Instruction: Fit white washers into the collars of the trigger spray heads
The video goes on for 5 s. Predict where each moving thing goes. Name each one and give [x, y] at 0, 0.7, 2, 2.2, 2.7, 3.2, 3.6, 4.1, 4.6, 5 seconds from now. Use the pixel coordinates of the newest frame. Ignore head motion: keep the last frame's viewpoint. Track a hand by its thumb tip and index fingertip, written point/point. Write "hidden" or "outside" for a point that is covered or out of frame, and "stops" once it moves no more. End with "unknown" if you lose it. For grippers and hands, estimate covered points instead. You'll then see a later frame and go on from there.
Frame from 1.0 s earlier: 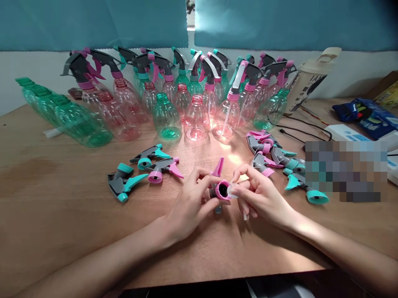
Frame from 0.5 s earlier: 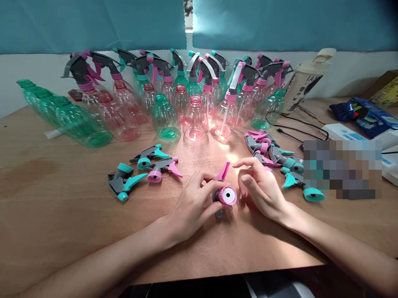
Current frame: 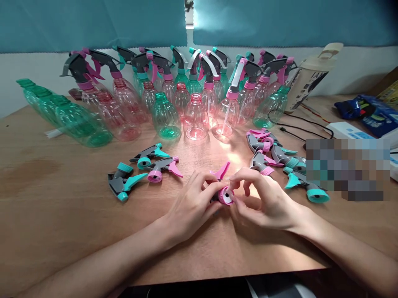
pink and grey trigger spray head: [221, 192] [218, 187] [216, 185] [193, 181] [144, 205] [141, 200] stops
pink and grey trigger spray head: [261, 162] [261, 162] [261, 162] [261, 162] [261, 162] [266, 167] [248, 167] [217, 186] [213, 183] [213, 185]
white washer: [228, 195] [224, 191] [222, 186] hidden hidden hidden hidden hidden hidden hidden
left hand: [222, 199]/[228, 188] [222, 194]/[223, 184] [220, 194]/[225, 177] [193, 189]/[201, 170] [137, 223]/[159, 201] [197, 211]/[213, 200] [220, 194]/[229, 188] [219, 197]/[225, 181] [216, 193]/[220, 180] [220, 193]/[215, 182]
right hand: [237, 198]/[231, 183] [232, 196]/[230, 162] [236, 192]/[236, 167] [233, 191]/[232, 174] [224, 192]/[224, 189] [262, 180]/[260, 173] [248, 182]/[245, 177] [227, 199]/[224, 184] [224, 187]/[228, 177] [230, 182]/[234, 184]

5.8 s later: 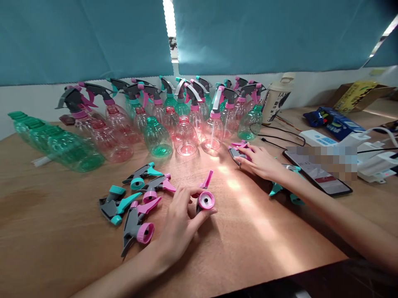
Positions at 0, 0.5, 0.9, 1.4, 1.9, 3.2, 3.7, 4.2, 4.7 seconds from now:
pink and grey trigger spray head: [203, 200] [205, 199] [210, 203] [206, 201] [207, 202] [204, 202] [206, 201] [223, 188] [218, 196]
teal and grey trigger spray head: [259, 173] [255, 179] [243, 179] [233, 167] hidden [215, 192] [214, 186] [218, 168] [213, 168]
pink and grey trigger spray head: [238, 155] [225, 196] [225, 196] [220, 190] [229, 181] hidden [251, 189] [246, 184] [240, 176]
pink and grey trigger spray head: [243, 147] [222, 175] [222, 175] [212, 173] [228, 167] [225, 164] [249, 166] [230, 159] [230, 159]
teal and grey trigger spray head: [291, 170] [277, 172] [263, 168] [280, 175] [280, 175] [280, 175] [280, 175] [262, 168] [251, 165]
teal and grey trigger spray head: [285, 191] [285, 191] [274, 195] [263, 189] stops
white washer: [206, 200] [207, 200] [214, 203] [210, 200] [210, 202] [205, 203] [208, 201] [227, 187] [221, 195]
left hand: [209, 208]/[205, 198] [209, 207]/[207, 198] [214, 209]/[213, 201] [211, 206]/[209, 198] [209, 209]/[209, 201] [210, 207]/[204, 197] [211, 206]/[207, 196] [230, 195]/[226, 186] [226, 203]/[223, 192]
right hand: [237, 160]/[234, 151] [265, 173]/[261, 155] [252, 183]/[249, 164] [219, 199]/[210, 177] [235, 187]/[234, 168] [212, 212]/[205, 178] [251, 192]/[244, 165] [261, 176]/[251, 163] [250, 161]/[247, 151]

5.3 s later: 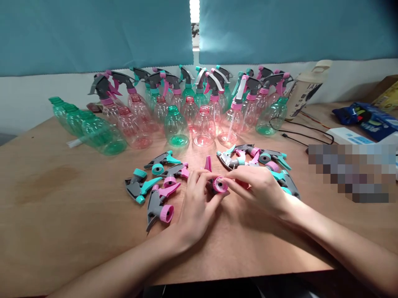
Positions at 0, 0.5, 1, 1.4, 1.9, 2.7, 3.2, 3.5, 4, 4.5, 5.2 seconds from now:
white washer: [220, 185] [218, 184] [221, 184] [222, 187] [221, 185] [220, 182] [221, 182] [223, 185] [227, 189] [226, 185] [233, 168]
left hand: [221, 190]/[221, 181] [218, 191]/[221, 178] [219, 193]/[223, 182] [220, 194]/[224, 183] [224, 193]/[226, 183] [219, 188]/[222, 178] [221, 189]/[223, 179] [224, 192]/[226, 183] [224, 195]/[229, 185] [222, 193]/[228, 182] [223, 191]/[229, 179]
right hand: [225, 181]/[225, 185] [221, 192]/[218, 179] [218, 199]/[220, 184] [218, 201]/[217, 182] [219, 197]/[223, 195] [225, 183]/[224, 179] [229, 183]/[221, 182] [227, 187]/[222, 185] [229, 188]/[227, 190] [229, 184]/[239, 195] [233, 169]/[234, 171]

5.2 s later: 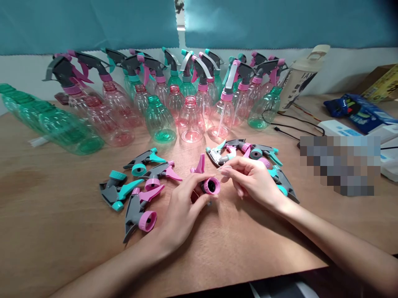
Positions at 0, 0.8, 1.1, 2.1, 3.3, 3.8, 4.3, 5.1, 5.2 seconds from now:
pink and grey trigger spray head: [208, 185] [212, 190] [210, 189] [208, 189] [208, 187] [208, 189] [127, 169] [138, 162] [138, 162]
white washer: [221, 169] [218, 191] [217, 189] [215, 190] [214, 187] [215, 191] hidden hidden hidden
left hand: [211, 195]/[217, 181] [213, 199]/[221, 187] [214, 197]/[219, 183] [214, 197]/[218, 186] [214, 196]/[218, 185] [214, 199]/[219, 183] [133, 196]/[145, 174] [220, 169]/[221, 162] [225, 169]/[225, 160]
right hand: [221, 171]/[223, 172] [218, 179]/[230, 184] [224, 188]/[227, 183] [225, 193]/[222, 187] [218, 193]/[216, 175] [223, 193]/[231, 174] [217, 191]/[221, 178] [214, 237]/[220, 230] [214, 238]/[223, 233]

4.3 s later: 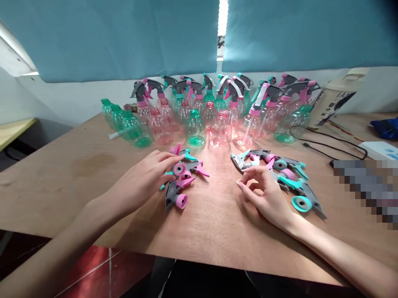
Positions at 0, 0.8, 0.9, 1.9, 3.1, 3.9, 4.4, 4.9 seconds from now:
teal and grey trigger spray head: [241, 161] [245, 163] [244, 163] [235, 183] [226, 184] [228, 185] [231, 186] [231, 187]
white washer: hidden hidden hidden [239, 186] [231, 182] [233, 184] stops
left hand: [179, 174]/[187, 162] [243, 169]/[245, 164] [248, 171]/[248, 163] [233, 192]/[240, 180] [230, 189]/[234, 180] [230, 191]/[237, 180] [231, 192]/[240, 182] [230, 191]/[241, 183]
right hand: [239, 184]/[244, 175] [236, 215]/[241, 211] [235, 215]/[243, 214] [246, 185]/[258, 172] [236, 194]/[235, 179] [236, 191]/[232, 183] [237, 193]/[238, 185] [233, 202]/[235, 184]

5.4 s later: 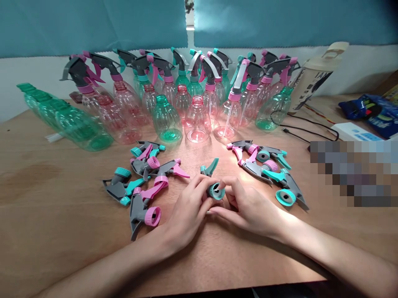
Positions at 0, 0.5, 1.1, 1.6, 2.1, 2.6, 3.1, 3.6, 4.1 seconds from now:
white washer: [217, 190] [217, 192] [233, 169] [236, 188] [237, 190] [237, 193] [237, 200] [229, 178] [224, 191]
left hand: [211, 198]/[224, 187] [213, 199]/[226, 187] [216, 201]/[225, 194] [214, 200]/[225, 190] [212, 199]/[220, 191] [212, 199]/[222, 186] [212, 199]/[222, 188] [216, 199]/[223, 191] [219, 202]/[223, 194]
right hand: [213, 209]/[215, 187] [223, 193]/[215, 192] [239, 169]/[237, 172] [225, 173]/[229, 179] [234, 202]/[226, 183] [236, 197]/[241, 191] [235, 204]/[233, 202] [225, 176]/[228, 185] [216, 178]/[211, 180]

